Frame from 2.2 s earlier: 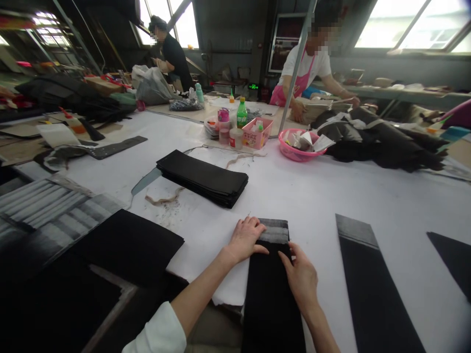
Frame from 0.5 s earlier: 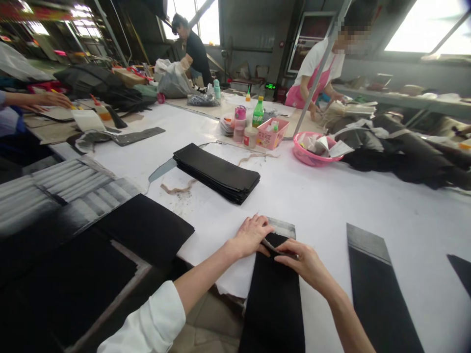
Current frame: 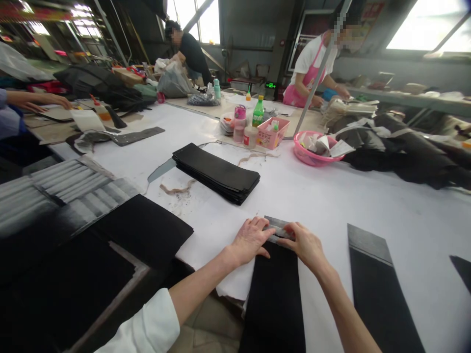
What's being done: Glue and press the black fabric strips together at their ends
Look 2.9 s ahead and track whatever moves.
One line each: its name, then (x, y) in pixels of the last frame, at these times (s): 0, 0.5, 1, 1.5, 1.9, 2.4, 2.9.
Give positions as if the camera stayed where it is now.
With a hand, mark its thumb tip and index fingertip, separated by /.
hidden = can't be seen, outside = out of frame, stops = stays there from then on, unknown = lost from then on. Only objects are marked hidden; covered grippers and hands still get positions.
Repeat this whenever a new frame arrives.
right hand: (280, 237)/(285, 232) (281, 240)/(283, 235) (280, 242)/(283, 237) (280, 243)/(284, 232) (281, 244)/(282, 230) (294, 236)/(296, 226) (288, 251)/(291, 240)

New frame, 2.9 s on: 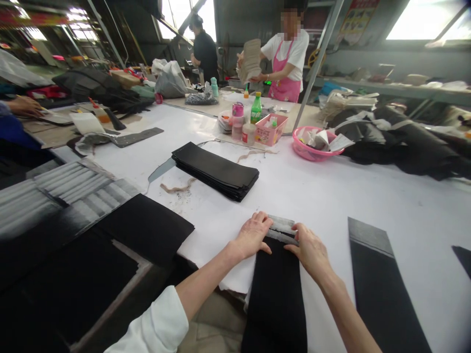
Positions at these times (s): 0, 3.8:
left hand: (271, 254)/(273, 227) (277, 290)/(290, 285)
right hand: (288, 245)/(291, 234) (363, 344)/(357, 337)

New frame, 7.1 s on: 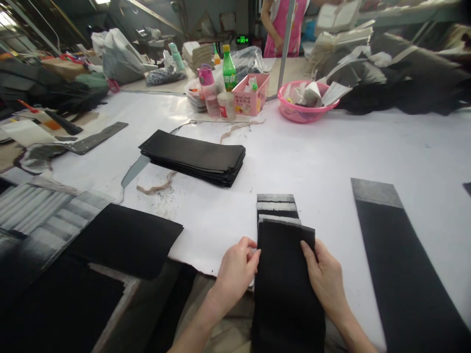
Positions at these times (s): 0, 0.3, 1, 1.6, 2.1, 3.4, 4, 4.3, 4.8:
left hand: (257, 249)/(258, 250) (259, 248)/(257, 255) (255, 255)/(256, 248) (260, 244)/(260, 250) (263, 240)/(261, 249) (261, 233)/(258, 244) (260, 228)/(256, 241) stops
right hand: (304, 244)/(303, 250) (302, 243)/(302, 251) (309, 245)/(308, 253) (304, 250)/(304, 265) (300, 246)/(302, 248) (299, 231)/(303, 243) stops

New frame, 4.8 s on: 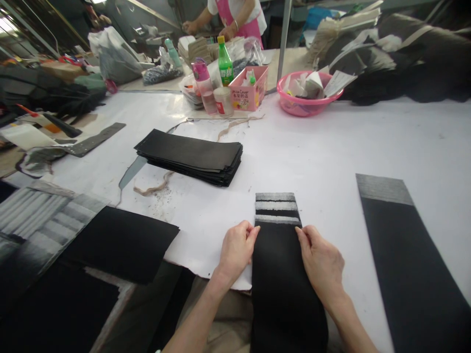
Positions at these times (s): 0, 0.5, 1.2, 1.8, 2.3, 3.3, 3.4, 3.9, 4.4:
black fabric strip with grey glued end: (285, 293) (285, 292) (285, 288) (285, 288) (284, 287) (284, 285) (283, 283) (281, 274) (281, 268)

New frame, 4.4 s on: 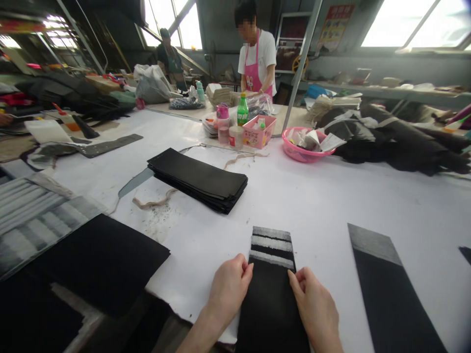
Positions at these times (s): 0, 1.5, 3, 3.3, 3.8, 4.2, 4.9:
black fabric strip with grey glued end: (272, 320) (276, 324) outside stops
left hand: (249, 265)/(246, 277) (264, 275)/(276, 265) (255, 273)/(262, 263) (259, 266)/(260, 268) (256, 257)/(262, 258) (261, 262)/(261, 265) (261, 258)/(264, 260)
right hand: (292, 273)/(297, 289) (297, 273)/(301, 277) (305, 279)/(299, 273) (274, 264)/(272, 257) (273, 259)/(274, 258) (275, 263)/(270, 262) (279, 266)/(270, 260)

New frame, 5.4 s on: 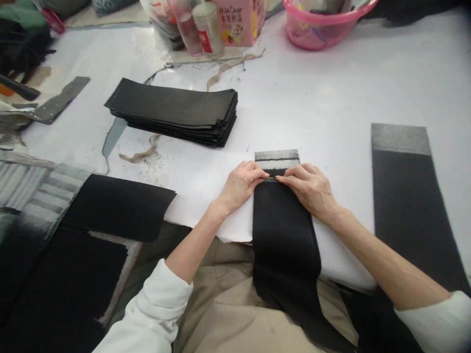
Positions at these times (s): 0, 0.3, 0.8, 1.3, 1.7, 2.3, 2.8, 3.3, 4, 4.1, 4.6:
left hand: (264, 178)/(269, 178) (267, 182)/(268, 182) (267, 186)/(268, 182) (268, 189)/(273, 180) (271, 188)/(277, 180) (274, 188)/(281, 181) (275, 189)/(285, 179) (278, 190)/(291, 180) (279, 192)/(294, 181) (279, 191)/(295, 179) (271, 187)/(276, 182)
right hand: (284, 181)/(277, 179) (286, 183)/(277, 180) (284, 184)/(277, 181) (287, 183)/(281, 181) (288, 185)/(282, 183) (293, 184)/(285, 182) (299, 185)/(290, 183) (303, 187)/(292, 184) (311, 184)/(302, 184) (308, 181)/(301, 174) (297, 187)/(282, 178)

